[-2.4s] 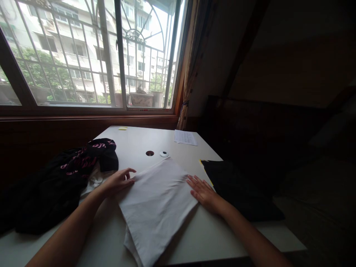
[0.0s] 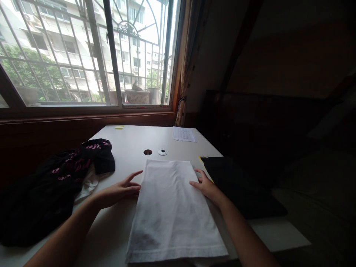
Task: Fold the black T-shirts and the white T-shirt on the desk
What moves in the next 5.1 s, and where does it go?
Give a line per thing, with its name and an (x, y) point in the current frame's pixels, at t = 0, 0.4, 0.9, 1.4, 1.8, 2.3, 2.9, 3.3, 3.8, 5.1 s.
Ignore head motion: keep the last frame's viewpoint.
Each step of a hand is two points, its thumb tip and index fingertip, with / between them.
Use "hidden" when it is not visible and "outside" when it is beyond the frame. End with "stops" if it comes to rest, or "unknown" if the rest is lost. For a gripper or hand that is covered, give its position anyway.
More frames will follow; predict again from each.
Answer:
folded white T-shirt: (171, 209) (176, 207) (198, 198) (246, 177) (241, 183) (240, 187) (241, 183) stops
left hand: (140, 187)/(143, 173) (156, 194)/(149, 171) (178, 205)/(169, 175) (223, 171)/(207, 149) (231, 194)/(211, 172) (233, 204)/(230, 191) (223, 213)/(234, 206) (162, 171)/(166, 169) (117, 165)/(115, 154) (112, 165)/(110, 156)
right hand: (191, 181)/(195, 169) (198, 199)/(198, 179) (214, 186)/(210, 170) (258, 157)/(261, 147) (266, 186)/(264, 179) (274, 196)/(269, 188) (239, 175)/(234, 166) (209, 183)/(206, 172) (211, 165)/(212, 159) (214, 161)/(215, 152)

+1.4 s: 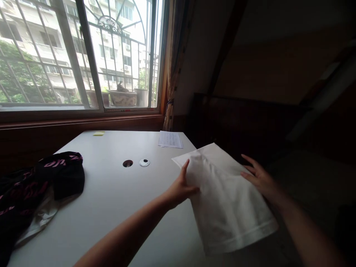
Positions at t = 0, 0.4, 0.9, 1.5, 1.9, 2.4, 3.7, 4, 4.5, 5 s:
left hand: (201, 192)/(187, 163) (210, 214)/(193, 186) (213, 225)/(211, 207) (201, 240)/(214, 230) (136, 191)/(142, 187) (87, 183)/(85, 170) (79, 184)/(79, 172) (78, 183)/(78, 173) (75, 182)/(76, 181) (75, 181)/(76, 182)
right hand: (238, 170)/(241, 158) (246, 198)/(245, 189) (254, 207)/(250, 197) (220, 187)/(217, 176) (191, 198)/(189, 185) (195, 175)/(196, 168) (197, 171)/(199, 161) (191, 174)/(191, 164) (189, 178)/(187, 170) (197, 220)/(194, 201)

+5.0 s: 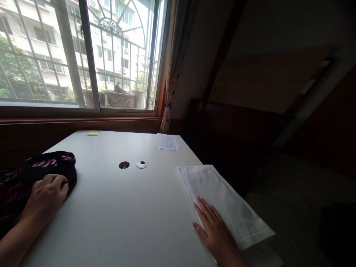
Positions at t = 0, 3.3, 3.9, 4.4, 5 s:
black T-shirt with pink lettering: (27, 185) (159, 200) (142, 208) (134, 216) (133, 218)
left hand: (67, 183)/(67, 184) (89, 183)/(88, 180) (107, 186)/(107, 188) (105, 186)/(107, 187) (115, 205)/(123, 186)
right hand: (196, 222)/(192, 203) (166, 212)/(162, 218) outside/(113, 252) (128, 195)/(121, 177) (145, 176)/(144, 179)

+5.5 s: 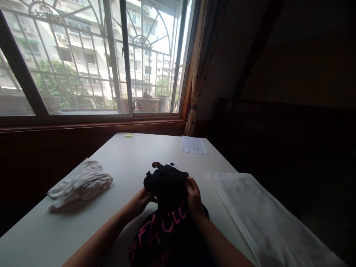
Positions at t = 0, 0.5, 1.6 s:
black T-shirt with pink lettering: (170, 219) (172, 209) (173, 210)
left hand: (156, 191)/(160, 187) (123, 166)/(124, 166) (149, 193)/(151, 183)
right hand: (185, 179)/(183, 182) (223, 173)/(218, 173) (185, 183)/(184, 186)

